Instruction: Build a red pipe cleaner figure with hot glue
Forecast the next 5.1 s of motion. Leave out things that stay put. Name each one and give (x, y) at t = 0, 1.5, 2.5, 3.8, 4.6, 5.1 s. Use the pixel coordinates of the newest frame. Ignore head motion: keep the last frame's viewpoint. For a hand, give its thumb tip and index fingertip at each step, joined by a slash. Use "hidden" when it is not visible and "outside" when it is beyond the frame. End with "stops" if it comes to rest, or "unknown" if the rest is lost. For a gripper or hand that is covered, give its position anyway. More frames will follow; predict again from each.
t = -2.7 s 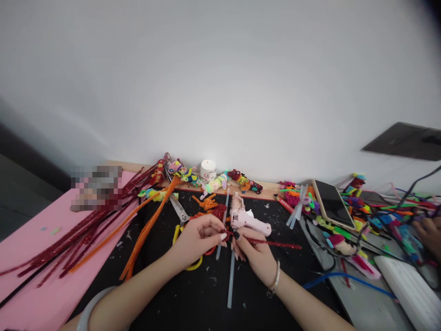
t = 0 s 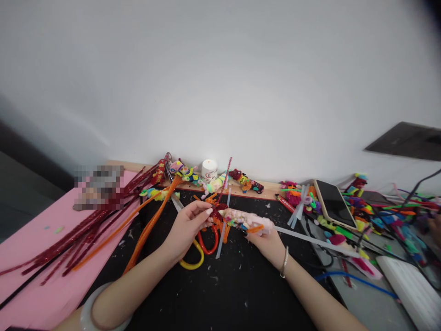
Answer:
red glittery pipe cleaner figure: (218, 208) (218, 208) (220, 207) (214, 206) (220, 211) (230, 225)
left hand: (213, 211)/(212, 209) (213, 210)/(212, 208) (214, 212)/(214, 210) (211, 209)/(210, 206) (215, 216)/(216, 212) (224, 230)/(226, 225)
right hand: (242, 230)/(235, 219) (241, 230)/(233, 223) (244, 229)/(242, 230) (242, 227)/(240, 225) (250, 228)/(250, 204) (245, 231)/(238, 220)

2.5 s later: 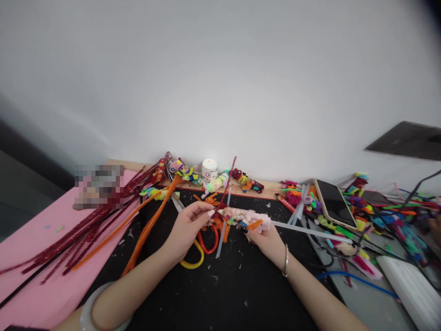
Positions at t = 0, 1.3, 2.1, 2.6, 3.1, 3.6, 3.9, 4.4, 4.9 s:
red glittery pipe cleaner figure: (220, 207) (214, 206) (220, 210) (230, 225) (227, 224) (225, 226) (225, 229) stops
left hand: (214, 212)/(214, 210) (211, 208)/(210, 205) (216, 215)/(216, 212) (224, 229)/(226, 224) (220, 222)/(220, 215) (219, 220)/(218, 214) (220, 223)/(219, 217) (225, 224)/(223, 219) (227, 227)/(225, 219)
right hand: (244, 228)/(242, 229) (242, 226)/(240, 224) (250, 228)/(251, 204) (245, 231)/(238, 220) (243, 234)/(234, 228) (236, 242)/(227, 234) (233, 246)/(225, 238) stops

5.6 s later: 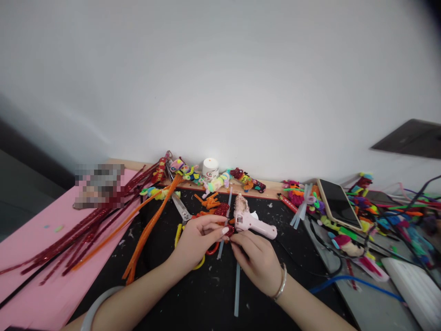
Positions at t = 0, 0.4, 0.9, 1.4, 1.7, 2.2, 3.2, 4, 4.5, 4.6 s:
right hand: (235, 245)/(227, 240) (234, 245)/(227, 241) (234, 245)/(227, 241) (236, 242)/(230, 238) (238, 240)/(231, 236) (238, 239)/(231, 237) (237, 237)/(234, 242) stops

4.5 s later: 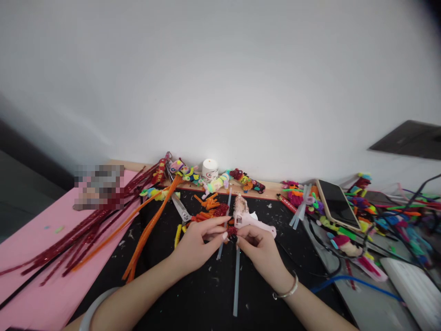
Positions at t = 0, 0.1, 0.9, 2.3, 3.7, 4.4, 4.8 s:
left hand: (227, 235)/(231, 219) (226, 235)/(231, 219) (224, 230)/(230, 221) (223, 227)/(231, 221) (226, 239)/(236, 235) (227, 233)/(229, 233) (227, 234)/(228, 232)

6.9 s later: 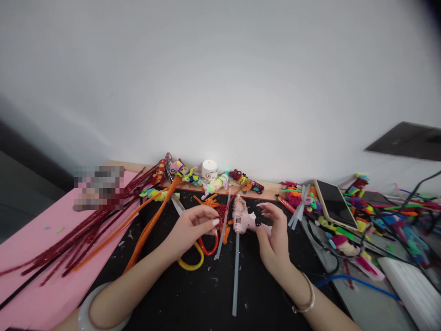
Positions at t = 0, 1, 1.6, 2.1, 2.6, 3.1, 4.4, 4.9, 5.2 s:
red glittery pipe cleaner figure: (220, 222) (212, 201) (218, 210) (218, 211) (218, 211) (216, 210) (227, 226) (230, 230) (230, 233)
pale pink hot glue gun: (246, 220) (255, 212) (248, 219) (248, 219) (248, 219) (248, 219) (246, 216) stops
left hand: (220, 222)/(218, 218) (210, 208)/(208, 204) (215, 213)/(214, 210) (215, 214)/(214, 210) (216, 213)/(214, 210) (214, 213)/(212, 208) (221, 227)/(224, 226) (223, 231)/(226, 231) (224, 232)/(227, 234)
right hand: (260, 224)/(262, 206) (252, 225)/(246, 214) (242, 230)/(241, 230) (243, 229)/(242, 232) (242, 229)/(242, 231) (242, 230)/(242, 233) (251, 227)/(250, 207) (250, 228)/(243, 219) (245, 231)/(239, 228)

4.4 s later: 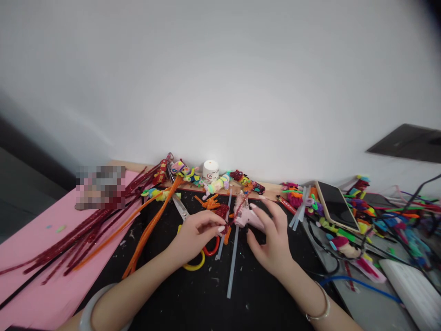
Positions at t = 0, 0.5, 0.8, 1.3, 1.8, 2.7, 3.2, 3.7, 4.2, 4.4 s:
red glittery pipe cleaner figure: (228, 226) (231, 230) (231, 234) (230, 231) (228, 231) (229, 235) (232, 237) (233, 236) (234, 235) (234, 233)
left hand: (223, 227)/(226, 227) (225, 231)/(227, 232) (225, 233)/(229, 234) (225, 231)/(226, 228) (225, 229)/(225, 226) (226, 231)/(225, 218) (229, 233)/(226, 222) (230, 235)/(226, 222) (230, 237)/(227, 224) (224, 231)/(228, 221)
right hand: (252, 228)/(252, 207) (251, 228)/(245, 219) (247, 231)/(240, 228) (245, 235)/(237, 233) (241, 241)/(231, 238) (237, 247)/(229, 246) (235, 241)/(234, 253) (234, 238)/(234, 242) (234, 238)/(233, 243) (237, 234)/(235, 240)

